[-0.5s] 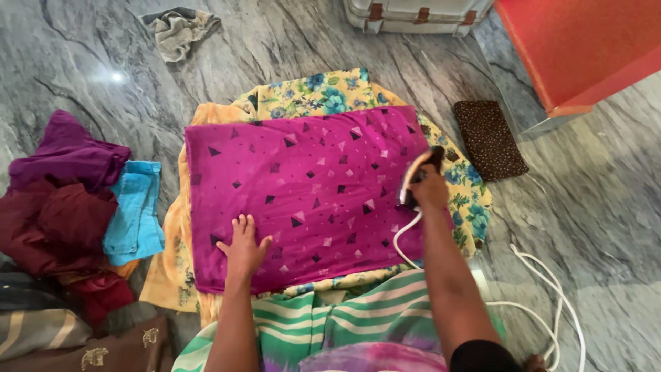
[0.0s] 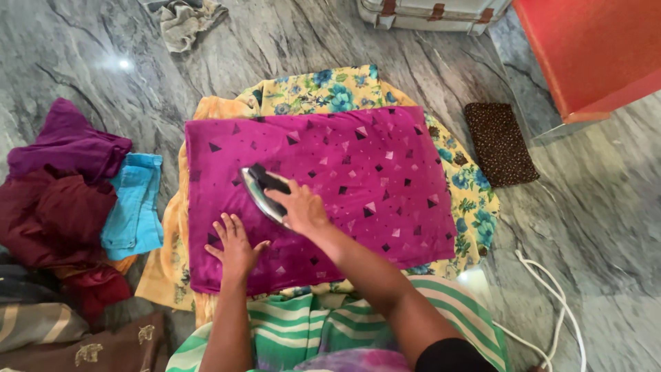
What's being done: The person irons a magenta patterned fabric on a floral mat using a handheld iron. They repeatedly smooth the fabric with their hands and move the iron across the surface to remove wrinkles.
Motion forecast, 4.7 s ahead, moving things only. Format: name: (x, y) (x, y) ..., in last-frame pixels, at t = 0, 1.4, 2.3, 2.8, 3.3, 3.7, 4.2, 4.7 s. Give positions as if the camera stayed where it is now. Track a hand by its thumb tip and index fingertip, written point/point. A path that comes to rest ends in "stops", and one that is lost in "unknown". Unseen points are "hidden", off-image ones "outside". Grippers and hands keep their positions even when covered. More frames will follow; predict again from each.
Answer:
black and silver corded iron: (268, 192) (436, 142) (426, 198) (400, 189) (309, 219) (404, 198) (488, 226) (521, 260)
right hand: (286, 218)/(269, 191) (423, 159)/(435, 143) (414, 219)/(426, 198) (393, 215)/(397, 192) (320, 249)/(314, 225) (399, 222)/(407, 198) (485, 245)/(511, 226) (501, 260)/(516, 262)

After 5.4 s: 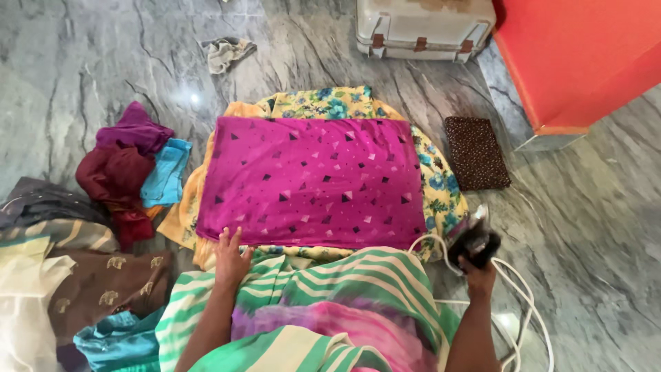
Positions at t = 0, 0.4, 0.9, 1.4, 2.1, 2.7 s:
black and silver corded iron: (473, 240) (470, 257) (462, 245) (462, 244) (472, 262) (445, 255)
left hand: (253, 247)/(238, 225) (250, 248)/(237, 229) (250, 247)/(237, 231) (251, 247)/(239, 232) (251, 248)/(242, 234) (257, 245)/(255, 227)
right hand: (458, 253)/(470, 246) (457, 265)/(471, 252) (455, 254)/(465, 246) (455, 254)/(465, 246) (460, 270)/(466, 257) (442, 264)/(448, 257)

